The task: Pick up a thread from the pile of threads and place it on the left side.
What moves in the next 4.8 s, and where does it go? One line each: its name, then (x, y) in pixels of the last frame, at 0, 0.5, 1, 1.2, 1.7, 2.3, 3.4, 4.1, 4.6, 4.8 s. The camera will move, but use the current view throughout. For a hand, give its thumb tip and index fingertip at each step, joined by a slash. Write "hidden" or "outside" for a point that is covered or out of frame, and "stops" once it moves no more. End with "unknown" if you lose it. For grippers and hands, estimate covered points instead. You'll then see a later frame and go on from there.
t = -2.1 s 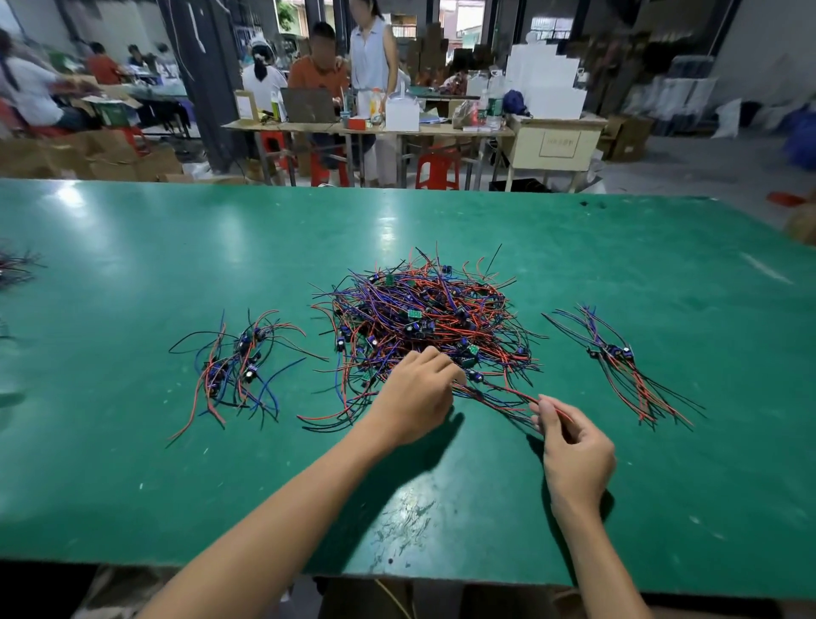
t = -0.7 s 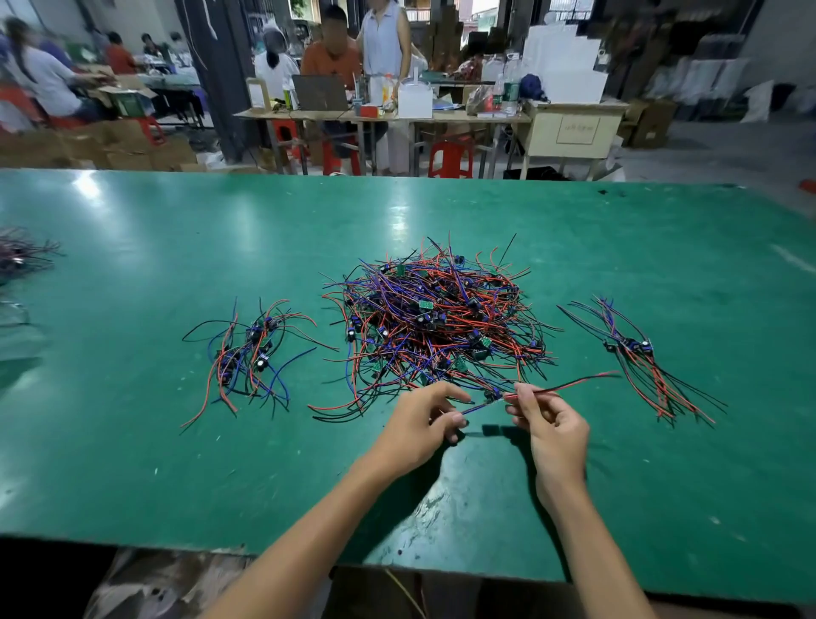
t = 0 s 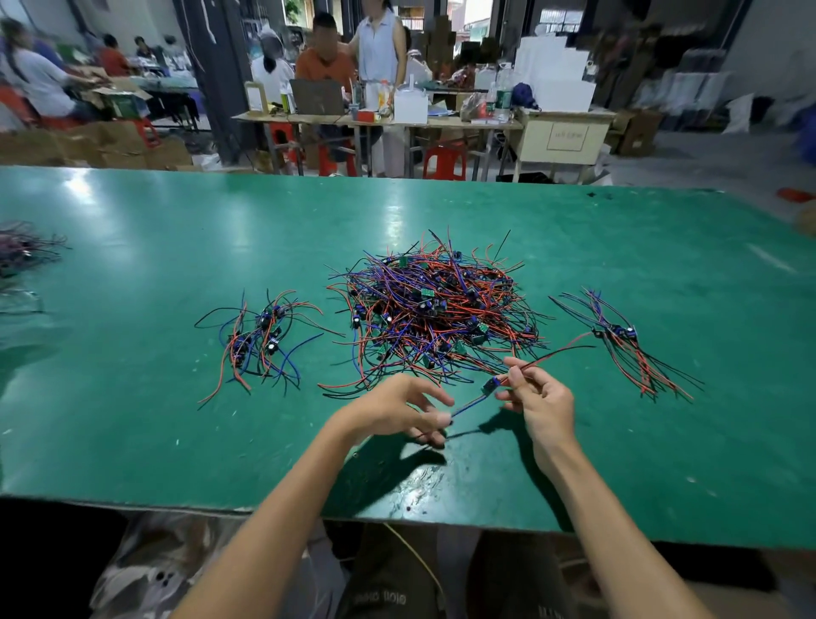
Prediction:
small circuit board with coloured wires: (491, 385) (465, 386) (467, 392) (465, 395) (446, 382) (433, 365) (500, 381) (461, 403) (464, 417) (470, 418)
left hand: (449, 413)/(453, 403) (466, 384)/(477, 380) (464, 388)/(472, 393) (465, 389)/(471, 395) (449, 365)/(459, 367) (430, 342)/(434, 340) (465, 367)/(480, 371) (468, 378)/(476, 403) (482, 390)/(489, 411) (486, 396)/(492, 408)
right hand: (509, 371)/(503, 365) (472, 372)/(463, 367) (473, 368)/(455, 367) (484, 353)/(466, 351) (499, 333)/(493, 333) (443, 378)/(448, 368) (500, 355)/(491, 359) (466, 364)/(451, 367) (486, 340)/(472, 340) (493, 333)/(483, 335)

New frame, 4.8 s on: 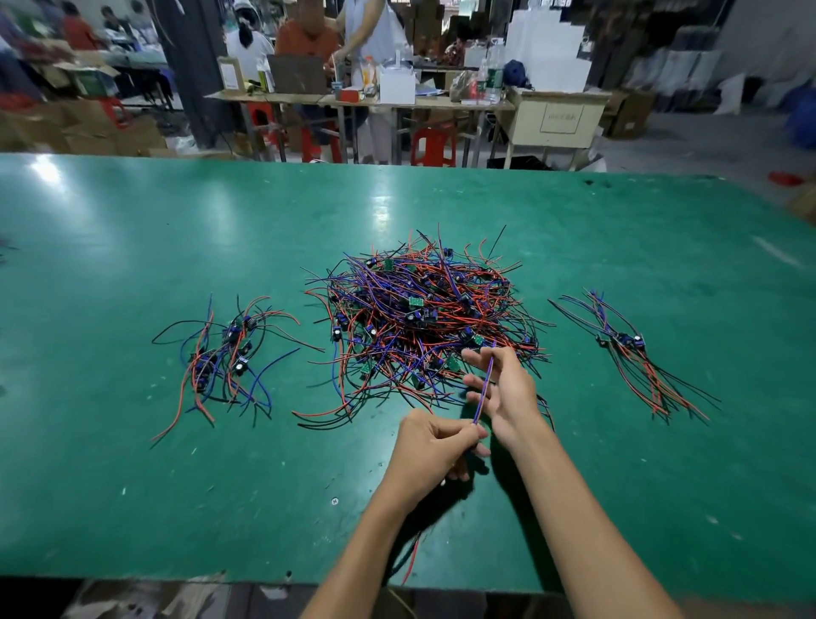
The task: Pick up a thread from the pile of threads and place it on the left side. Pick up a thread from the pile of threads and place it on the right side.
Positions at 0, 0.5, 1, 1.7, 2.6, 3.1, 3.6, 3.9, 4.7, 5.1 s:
small circuit board with coloured wires: (464, 447) (468, 418) (466, 404) (488, 404) (596, 330) stops
small circuit board with coloured wires: hidden hidden hidden hidden hidden hidden hidden (525, 303) (438, 374) (377, 376)
loose black wire: hidden hidden hidden hidden (532, 330) (589, 323) (535, 315) (551, 317) (495, 449) (500, 444)
left hand: (483, 428)/(490, 442) (465, 417)/(477, 420) (448, 416)/(453, 404) (447, 418)/(443, 424) (408, 389)/(416, 405) (416, 396)/(425, 409) (414, 397)/(423, 411) (417, 399)/(425, 415) (433, 375)/(447, 364) (384, 358)/(398, 349)
right hand: (490, 350)/(478, 353) (478, 379)/(474, 393) (496, 386)/(489, 376) (515, 374)/(507, 383) (522, 333)/(529, 331) (570, 302)/(554, 305) (516, 314)/(517, 324) (551, 306)/(541, 333) (506, 386)/(485, 398) (521, 388)/(497, 396)

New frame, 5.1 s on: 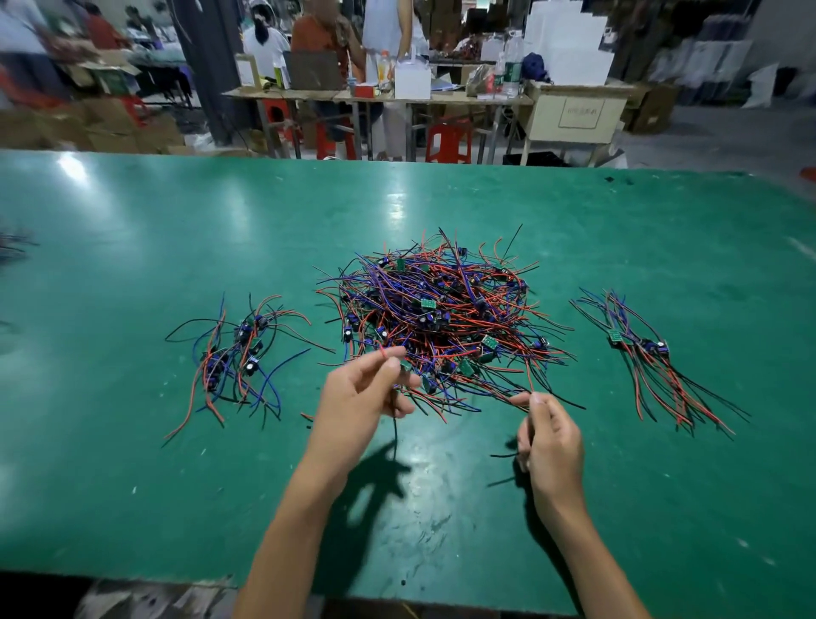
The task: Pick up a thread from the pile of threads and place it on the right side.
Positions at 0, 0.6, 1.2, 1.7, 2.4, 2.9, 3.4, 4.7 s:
small circuit board with coloured wires: (386, 383) (252, 354) (252, 354) hidden hidden hidden hidden hidden
loose black wire: (514, 453) (487, 430) (426, 382) (309, 341) (287, 361) stops
small circuit board with coloured wires: hidden hidden hidden (482, 347) (477, 389) (249, 345) hidden hidden
small circuit board with coloured wires: hidden hidden hidden hidden hidden hidden (450, 377) (430, 393)
left hand: (395, 362)/(409, 353) (359, 343)/(350, 325) (438, 394)/(431, 387) (328, 352)/(307, 332) (467, 380)/(475, 389) (263, 341)/(241, 325) (285, 375)/(291, 354) (442, 399)/(435, 385)
right hand: (536, 395)/(511, 403) (508, 389)/(484, 390) (438, 363)/(421, 355) (490, 334)/(486, 335) (511, 383)/(514, 371) (475, 403)/(473, 393) (448, 398)/(456, 381) (561, 387)/(541, 401)

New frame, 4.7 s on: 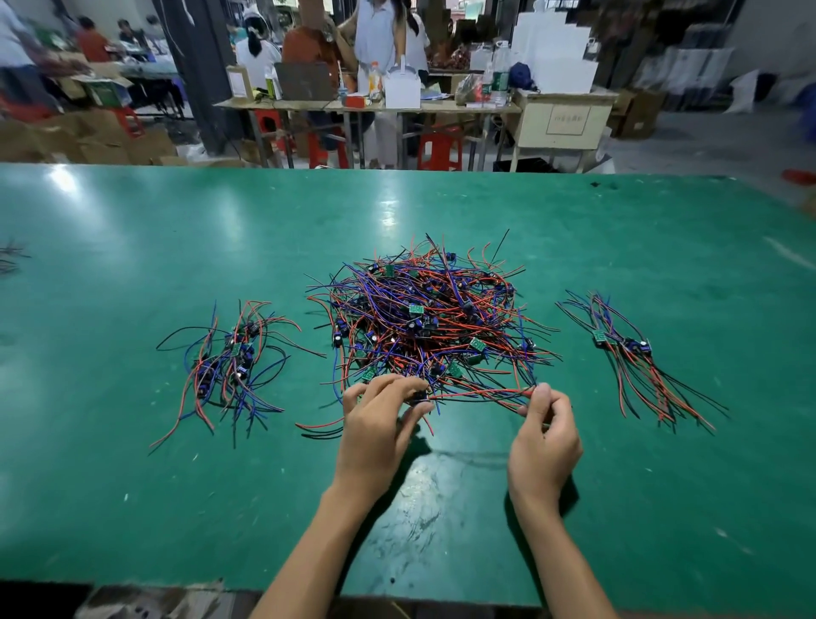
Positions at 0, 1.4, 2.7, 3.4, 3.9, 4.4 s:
small circuit board with coloured wires: (418, 396) (457, 421) (471, 420) (469, 427) (469, 402) (475, 402)
left hand: (429, 401)/(423, 387) (471, 430)/(457, 391) (471, 421)/(475, 455) (465, 407)/(481, 417) (459, 420)/(467, 420) (463, 424)/(468, 433)
right hand: (545, 387)/(527, 401) (473, 398)/(460, 401) (479, 384)/(460, 391) (479, 391)/(468, 400) (459, 412)/(466, 390) (466, 416)/(472, 391)

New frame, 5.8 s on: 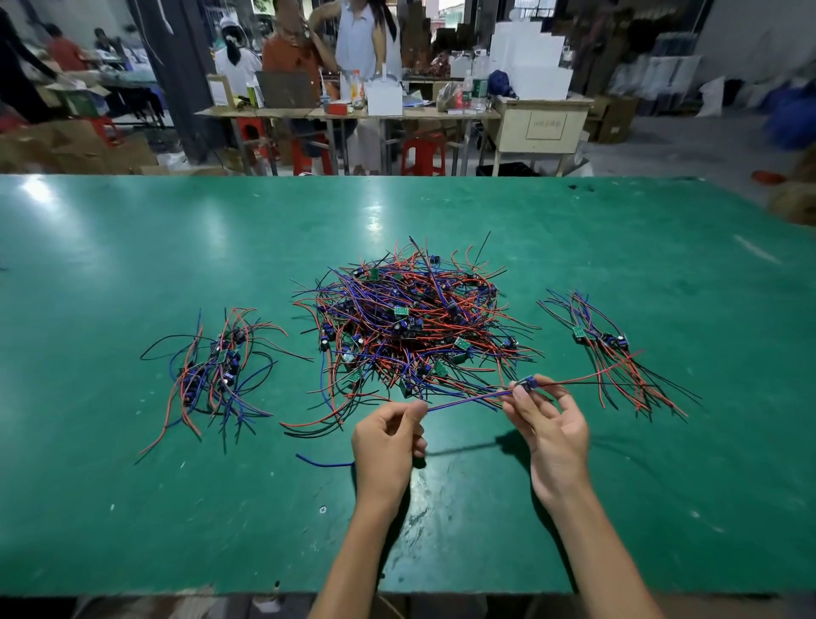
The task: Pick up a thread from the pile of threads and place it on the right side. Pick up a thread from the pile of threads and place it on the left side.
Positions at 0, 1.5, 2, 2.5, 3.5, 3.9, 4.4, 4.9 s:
small circuit board with coloured wires: (527, 384) (432, 442) (434, 440) (476, 420) (495, 405) (608, 324) (595, 339) (595, 339)
left hand: (421, 405)/(424, 415) (437, 422)/(449, 441) (440, 423)/(459, 435) (438, 431)/(447, 438) (422, 430)/(415, 425) (382, 407)/(380, 409) (382, 408)/(378, 410) (388, 408)/(386, 413)
right hand: (517, 391)/(533, 379) (444, 408)/(424, 413) (480, 348)/(459, 352) (498, 392)/(487, 392) (528, 378)/(518, 372) (598, 299)/(604, 295) (468, 354)/(471, 347) (473, 336)/(472, 340)

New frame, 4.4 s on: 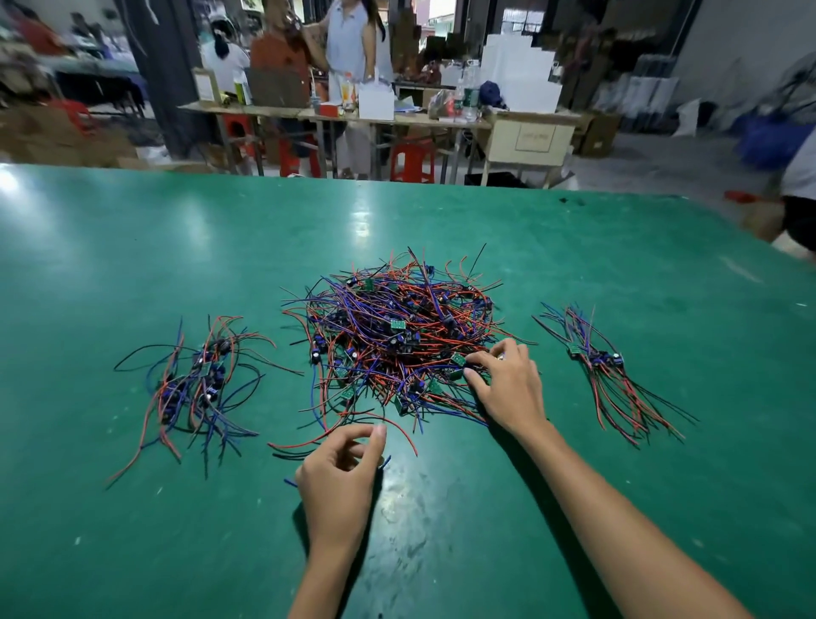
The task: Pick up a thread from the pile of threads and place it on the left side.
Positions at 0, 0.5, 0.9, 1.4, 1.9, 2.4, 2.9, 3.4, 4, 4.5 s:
loose blue wire: (291, 484) (291, 484) (291, 484) (291, 484) (291, 484) (291, 484) (351, 481) (352, 462) (371, 488) (360, 485)
small circuit board with coloured wires: (478, 370) (480, 366) (502, 408) (463, 435) (239, 357) (211, 375) stops
loose blue wire: hidden hidden (482, 449) (482, 449) (482, 449) (449, 459) (432, 440) (427, 436) (444, 454) (363, 515)
loose red wire: (381, 417) (381, 417) (381, 417) (381, 417) (381, 417) (381, 417) (381, 417) (351, 448) (378, 485) (357, 479)
left hand: (380, 429)/(376, 432) (386, 429)/(384, 435) (433, 431)/(424, 393) (475, 453)/(475, 418) (292, 332)/(286, 315) (294, 390)/(298, 374) (353, 458)/(356, 467) (352, 443)/(358, 432) (359, 443)/(372, 438) (336, 433)/(362, 424)
right hand: (466, 370)/(469, 362) (473, 353)/(473, 357) (507, 383)/(503, 386) (521, 371)/(520, 377) (494, 411)/(489, 404) (428, 453)/(441, 458) (422, 428)/(425, 438) (419, 414)/(424, 423) (430, 448)/(410, 469) (389, 390)/(390, 409)

